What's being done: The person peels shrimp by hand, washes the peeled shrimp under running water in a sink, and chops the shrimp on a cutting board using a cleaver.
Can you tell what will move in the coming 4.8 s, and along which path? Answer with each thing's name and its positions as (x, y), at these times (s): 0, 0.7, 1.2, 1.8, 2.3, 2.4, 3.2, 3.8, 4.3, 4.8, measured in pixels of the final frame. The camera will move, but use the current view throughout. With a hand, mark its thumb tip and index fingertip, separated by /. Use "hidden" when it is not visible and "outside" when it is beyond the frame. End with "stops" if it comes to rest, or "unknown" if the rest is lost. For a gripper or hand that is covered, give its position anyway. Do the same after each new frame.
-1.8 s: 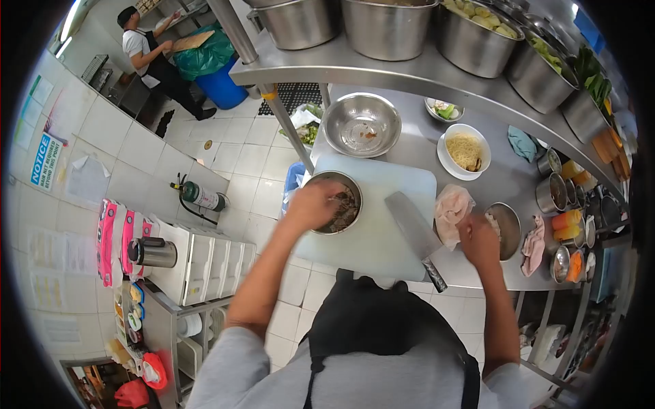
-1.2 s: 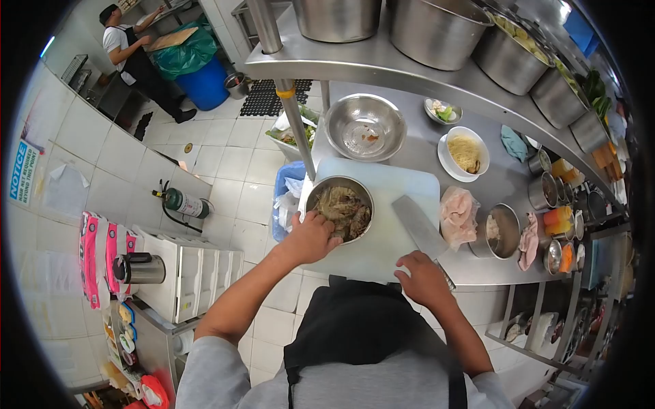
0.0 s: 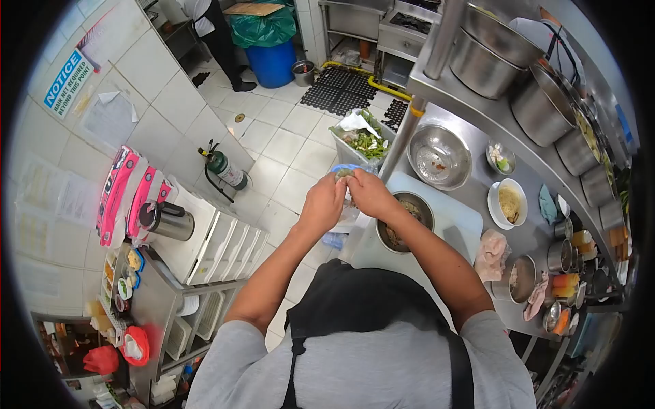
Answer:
raw grey shrimp: (343, 176) (328, 162) (336, 170) (339, 166) (339, 166) (340, 164) (351, 154) (343, 165) (361, 156) hidden
left hand: (343, 180)/(336, 188) (326, 164)/(327, 172) (341, 164)/(340, 181) (341, 164)/(337, 179) (334, 165)/(334, 179) (332, 163)/(332, 177) (338, 159)/(344, 165) (336, 173)/(340, 181) (328, 186)/(332, 193) (361, 190)/(358, 178)
right hand: (347, 177)/(350, 185) (345, 169)/(352, 165) (343, 173)/(343, 167) (346, 167)/(345, 166) (346, 162)/(338, 160) (347, 158)/(338, 160) (348, 157)/(347, 150) (348, 165)/(340, 153) (369, 163)/(366, 148) (403, 212)/(408, 210)

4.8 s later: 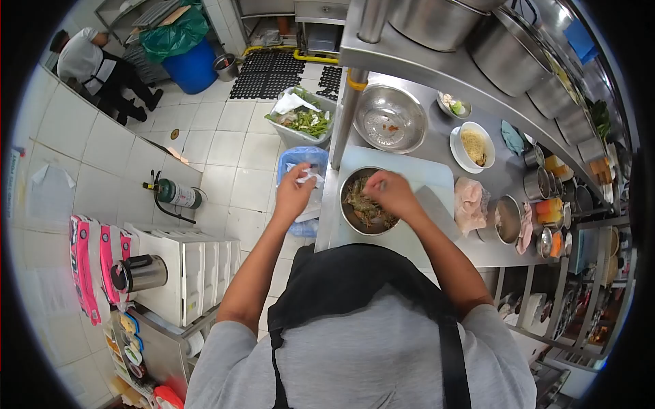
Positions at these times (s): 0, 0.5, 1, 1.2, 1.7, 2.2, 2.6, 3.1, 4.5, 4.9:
raw grey shrimp: hidden (338, 178) (291, 175) (276, 145) (244, 150) (241, 160) (285, 158) (283, 151) (294, 154) (360, 143)
left hand: (315, 181)/(308, 168) (337, 193)/(339, 190) (288, 163)/(290, 167) (275, 149)/(274, 147) (246, 150)/(248, 146) (239, 163)/(239, 157) (280, 159)/(283, 153) (279, 152)/(286, 160) (287, 163)/(288, 171) (288, 173)/(288, 175)
right hand: (367, 192)/(372, 187) (338, 205)/(340, 195) (298, 161)/(301, 159) (285, 148)/(290, 150) (303, 160)/(306, 154) (325, 185)/(325, 180) (290, 166)/(288, 147) (287, 146)/(283, 143) (301, 154)/(295, 145) (357, 151)/(355, 146)

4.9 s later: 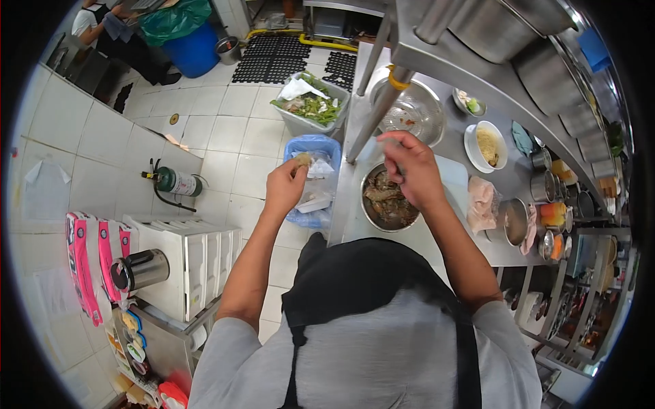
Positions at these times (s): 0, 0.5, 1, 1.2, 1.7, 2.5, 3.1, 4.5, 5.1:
raw grey shrimp: hidden hidden (369, 187) (341, 173) (317, 163) (285, 161) (306, 169) (305, 156) (309, 147)
left hand: (304, 168)/(303, 170) (303, 169)/(294, 158) (364, 205)/(366, 196) (343, 185)/(349, 179) (312, 171)/(311, 166) (285, 163)/(289, 168) (307, 164)/(310, 179) (284, 153)/(288, 158) (296, 152)/(299, 148)
right hand: (386, 152)/(385, 147) (380, 203)/(383, 198) (368, 196)/(372, 198) (361, 192)/(361, 179) (324, 170)/(323, 165) (302, 170)/(295, 153) (316, 175)/(321, 169) (318, 150)/(312, 151) (312, 156)/(309, 138)

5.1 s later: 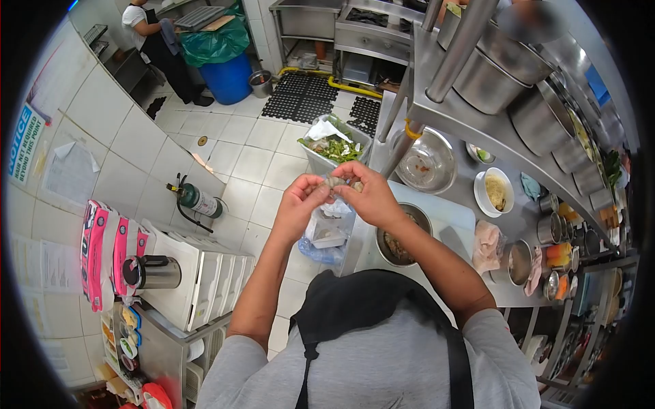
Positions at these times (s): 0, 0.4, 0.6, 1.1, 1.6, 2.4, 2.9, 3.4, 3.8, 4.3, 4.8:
raw grey shrimp: (336, 182) (328, 192) (341, 185) (340, 191) (336, 191) (336, 183) (363, 195) (393, 214) (367, 204) (399, 212) hidden
left hand: (324, 185)/(327, 183) (318, 177)/(327, 181) (325, 188)/(333, 192) (332, 205)/(333, 213) (324, 197)/(327, 209) (346, 195)/(346, 192) (326, 184)/(331, 184) (336, 185)/(329, 172) (351, 193)/(356, 194) (343, 196)/(342, 183) (390, 221)/(402, 215)
right hand: (338, 190)/(337, 175) (341, 195)/(337, 183) (344, 190)/(342, 178) (346, 190)/(343, 182) (350, 193)/(342, 183) (348, 186)/(344, 183) (372, 186)/(362, 193) (400, 200)/(396, 199) (367, 191)/(360, 190) (403, 202)/(388, 195) (401, 237)/(404, 233)

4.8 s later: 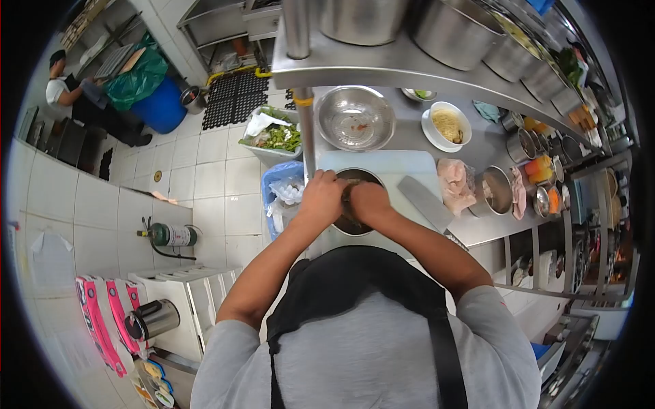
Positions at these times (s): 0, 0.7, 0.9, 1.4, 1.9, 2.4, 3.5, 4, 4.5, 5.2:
raw grey shrimp: hidden (337, 175) (333, 179) (314, 181) (269, 187) (262, 180) (257, 180) (254, 180) (245, 185) (253, 175)
left hand: (333, 194)/(345, 184) (333, 186)/(333, 181) (320, 187)/(322, 179) (309, 187)/(315, 187) (262, 185)/(272, 185) (254, 188)/(251, 193) (252, 183)/(257, 193) (249, 183)/(251, 194) (240, 189)/(249, 197) (237, 187)/(247, 184)
right hand: (356, 205)/(358, 199) (342, 186)/(346, 183) (333, 189)/(341, 187) (322, 192)/(326, 187) (280, 184)/(281, 176) (262, 180)/(271, 180) (257, 180)/(260, 177) (255, 183)/(256, 182) (246, 187)/(247, 189) (257, 171)/(253, 155)

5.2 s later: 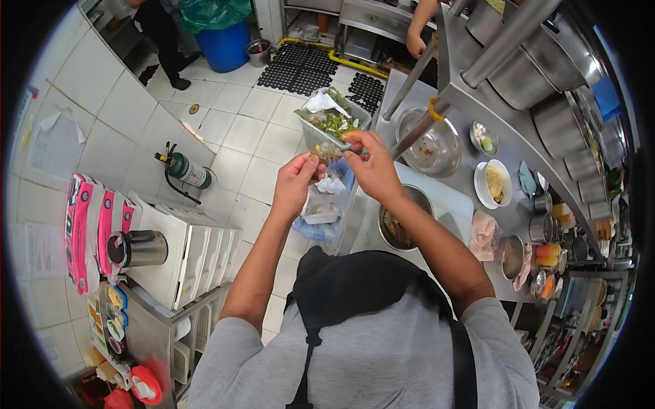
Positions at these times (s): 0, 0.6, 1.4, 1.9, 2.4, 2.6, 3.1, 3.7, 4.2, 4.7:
raw grey shrimp: (333, 152) (335, 153) (332, 165) (382, 183) (414, 207) (414, 207) hidden hidden hidden hidden
raw grey shrimp: hidden hidden hidden hidden hidden hidden (400, 222) (349, 185) (334, 175) (315, 152)
left hand: (314, 157)/(323, 159) (329, 160)/(336, 163) (326, 173)/(330, 181) (332, 177)/(333, 190) (337, 171)/(334, 157) (347, 188)/(345, 170) (380, 215)/(394, 195) (345, 177)/(351, 176) (334, 172)/(332, 178) (317, 153)/(311, 154)
right hand: (345, 152)/(347, 134) (337, 159)/(333, 147) (339, 170)/(332, 158) (386, 189)/(385, 177) (415, 230)/(413, 220) (396, 234)/(401, 230) (405, 227)/(409, 220) (364, 191)/(361, 168) (344, 176)/(349, 179) (335, 165)/(342, 166)

